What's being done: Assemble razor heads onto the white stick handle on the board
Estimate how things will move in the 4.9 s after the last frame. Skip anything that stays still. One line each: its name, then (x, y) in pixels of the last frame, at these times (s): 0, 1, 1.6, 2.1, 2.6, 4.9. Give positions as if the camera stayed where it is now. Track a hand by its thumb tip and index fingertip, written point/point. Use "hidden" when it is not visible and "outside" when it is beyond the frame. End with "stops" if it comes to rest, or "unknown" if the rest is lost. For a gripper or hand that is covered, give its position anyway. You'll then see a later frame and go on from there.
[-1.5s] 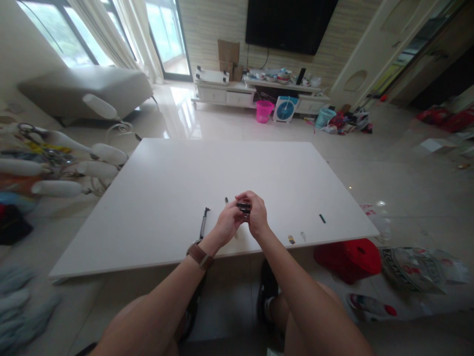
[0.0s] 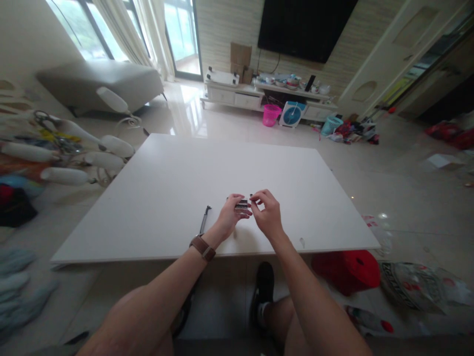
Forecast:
left hand: (242, 199)/(243, 198) (238, 197)/(242, 190) (239, 197)/(242, 190) (242, 208)/(245, 192) (241, 210)/(245, 194) unknown
right hand: (254, 202)/(250, 203) (241, 208)/(239, 209) (241, 211)/(241, 200) (241, 211)/(240, 199) (241, 212)/(239, 201) (240, 208)/(245, 198)

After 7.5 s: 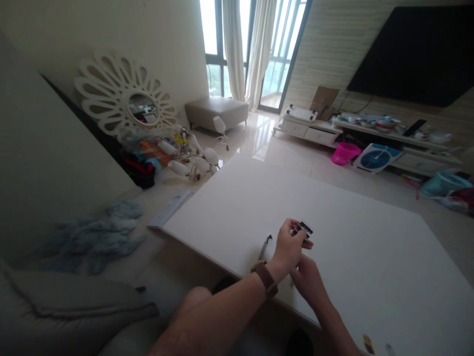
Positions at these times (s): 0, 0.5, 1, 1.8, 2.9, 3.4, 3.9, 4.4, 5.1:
bunch of black razor heads: (303, 231) (295, 223) (296, 224) (302, 227) (299, 229) (304, 231) (303, 231) (302, 232) (305, 227)
left hand: (306, 229)/(300, 226) (299, 216)/(292, 216) (302, 220)/(298, 214) (307, 220)/(306, 222) (306, 222)/(303, 224) (309, 230)/(309, 225) (307, 235)/(308, 224) (307, 235)/(306, 224) (307, 228)/(309, 220)

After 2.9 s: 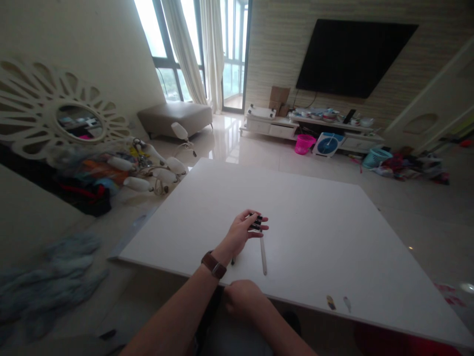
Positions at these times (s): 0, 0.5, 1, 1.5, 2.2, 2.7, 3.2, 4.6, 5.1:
left hand: (260, 215)/(260, 217) (264, 222)/(265, 216) (263, 226)/(264, 216) (263, 227)/(263, 216) (263, 220)/(265, 211) (266, 224)/(268, 217) (265, 219)/(266, 214) (255, 217)/(258, 214) (256, 219)/(258, 215)

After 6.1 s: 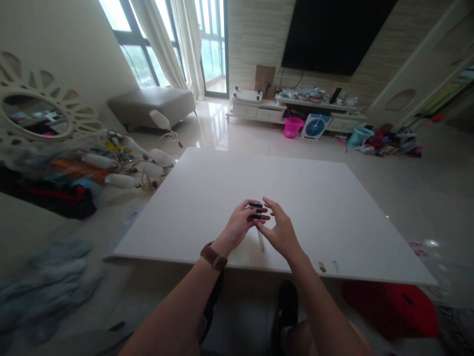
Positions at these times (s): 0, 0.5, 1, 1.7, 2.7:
bunch of black razor heads: (256, 211) (243, 204) (206, 214) (167, 226) hidden
black and grey razor handle: (236, 236) (236, 236) (236, 236) (243, 242) (200, 235)
left hand: (258, 211)/(259, 204) (247, 206)/(246, 198) unknown
right hand: (257, 220)/(262, 199) (259, 216)/(262, 199) (259, 228)/(256, 214) (262, 236)/(258, 229) (276, 235)/(272, 223)

